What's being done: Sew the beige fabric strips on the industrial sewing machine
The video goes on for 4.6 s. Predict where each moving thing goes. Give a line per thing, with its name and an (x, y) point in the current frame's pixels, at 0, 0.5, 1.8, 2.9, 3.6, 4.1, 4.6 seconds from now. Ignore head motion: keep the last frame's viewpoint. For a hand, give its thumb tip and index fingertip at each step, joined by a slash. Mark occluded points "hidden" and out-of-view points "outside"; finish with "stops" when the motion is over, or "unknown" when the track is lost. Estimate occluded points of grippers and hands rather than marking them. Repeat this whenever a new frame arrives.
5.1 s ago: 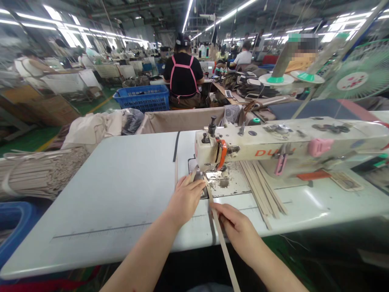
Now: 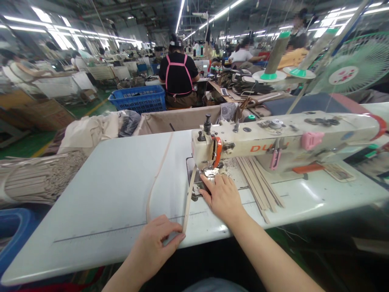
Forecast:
beige fabric strip: (176, 234) (179, 228) (188, 234) (179, 236) (182, 235) (180, 223) (181, 227)
beige fabric strip: hidden hidden hidden hidden hidden (246, 174) (247, 183)
left hand: (182, 233)/(182, 235) (184, 228)/(186, 227) (194, 236)/(190, 213) (187, 226)/(186, 210) (192, 227)/(188, 219) (187, 227)/(183, 212) (190, 228)/(186, 214)
right hand: (201, 189)/(203, 175) (207, 187)/(210, 191) (191, 220)/(189, 205) (211, 210)/(208, 203) (252, 189)/(256, 189) (252, 187)/(253, 187) (247, 193)/(247, 187)

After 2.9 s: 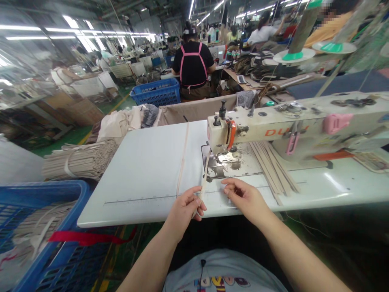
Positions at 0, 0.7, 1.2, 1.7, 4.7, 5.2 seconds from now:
beige fabric strip: (198, 207) (200, 206) (198, 198) (199, 200) hidden hidden
beige fabric strip: hidden hidden (261, 161) (261, 167) (230, 197) (230, 196)
left hand: (204, 198)/(203, 189) (209, 199)/(205, 196) (204, 201)/(200, 190) (207, 200)/(203, 191) (215, 146)/(217, 138) unknown
right hand: (226, 188)/(222, 184) (268, 175)/(271, 175) (267, 173)/(269, 174) (261, 175)/(262, 171) (223, 173)/(219, 170) (223, 173)/(219, 169)

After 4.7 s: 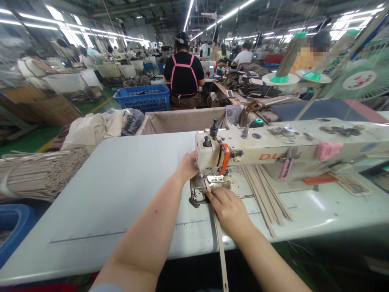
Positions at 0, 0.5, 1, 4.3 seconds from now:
beige fabric strip: (218, 227) (219, 228) (214, 211) (201, 176)

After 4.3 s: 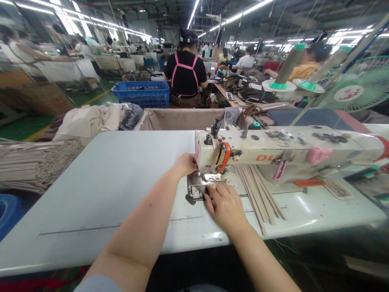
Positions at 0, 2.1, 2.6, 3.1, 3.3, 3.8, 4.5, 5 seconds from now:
beige fabric strip: (199, 174) (194, 203) (199, 194) (198, 192) (197, 191) (197, 190) (196, 189) (196, 195)
right hand: (207, 194)/(207, 188) (198, 218)/(195, 207) (204, 203)/(203, 198) (203, 202)/(206, 203) (203, 201)/(205, 201) (203, 201)/(199, 199) (203, 202)/(199, 199) (202, 205)/(198, 205)

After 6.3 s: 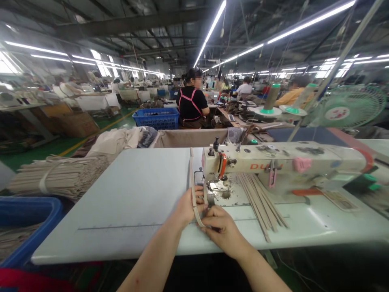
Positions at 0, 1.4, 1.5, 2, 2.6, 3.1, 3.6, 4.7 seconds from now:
beige fabric strip: (191, 170) (193, 173) (193, 172) (194, 173) (192, 175) (193, 180) (193, 180) (197, 223)
beige fabric strip: (199, 219) (200, 220) (200, 220) (196, 219) (197, 217) (199, 210) (205, 204) (211, 227)
left hand: (208, 208)/(203, 189) (207, 203)/(202, 190) (207, 201)/(203, 192) (206, 200)/(206, 191) (204, 197)/(205, 191) (208, 202)/(203, 192) (193, 191)/(197, 184) (193, 185)/(193, 186)
right hand: (202, 226)/(199, 229) (204, 224)/(200, 226) (204, 225)/(200, 224) (205, 227)/(197, 224) (206, 226)/(195, 224) (205, 227)/(194, 224) (202, 223)/(202, 229) outside

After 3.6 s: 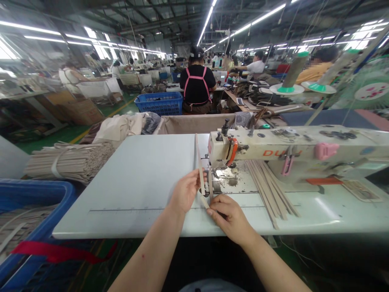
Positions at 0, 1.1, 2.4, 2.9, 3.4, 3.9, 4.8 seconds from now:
beige fabric strip: (200, 166) (207, 210) (200, 216) (198, 214) (198, 232) (198, 244) (196, 231)
beige fabric strip: (211, 191) (217, 214) (219, 205) stops
pink thread snips: (287, 165) (287, 165) (287, 165) (287, 165) (287, 165) (288, 161) (218, 207)
left hand: (199, 178)/(203, 170) (199, 172)/(199, 172) (198, 214)/(205, 211) (197, 205)/(201, 200) (200, 208)/(198, 194) (204, 218)/(202, 202) (199, 204)/(201, 206)
right hand: (209, 209)/(209, 214) (228, 291)/(214, 279) (198, 260)/(204, 262) unknown

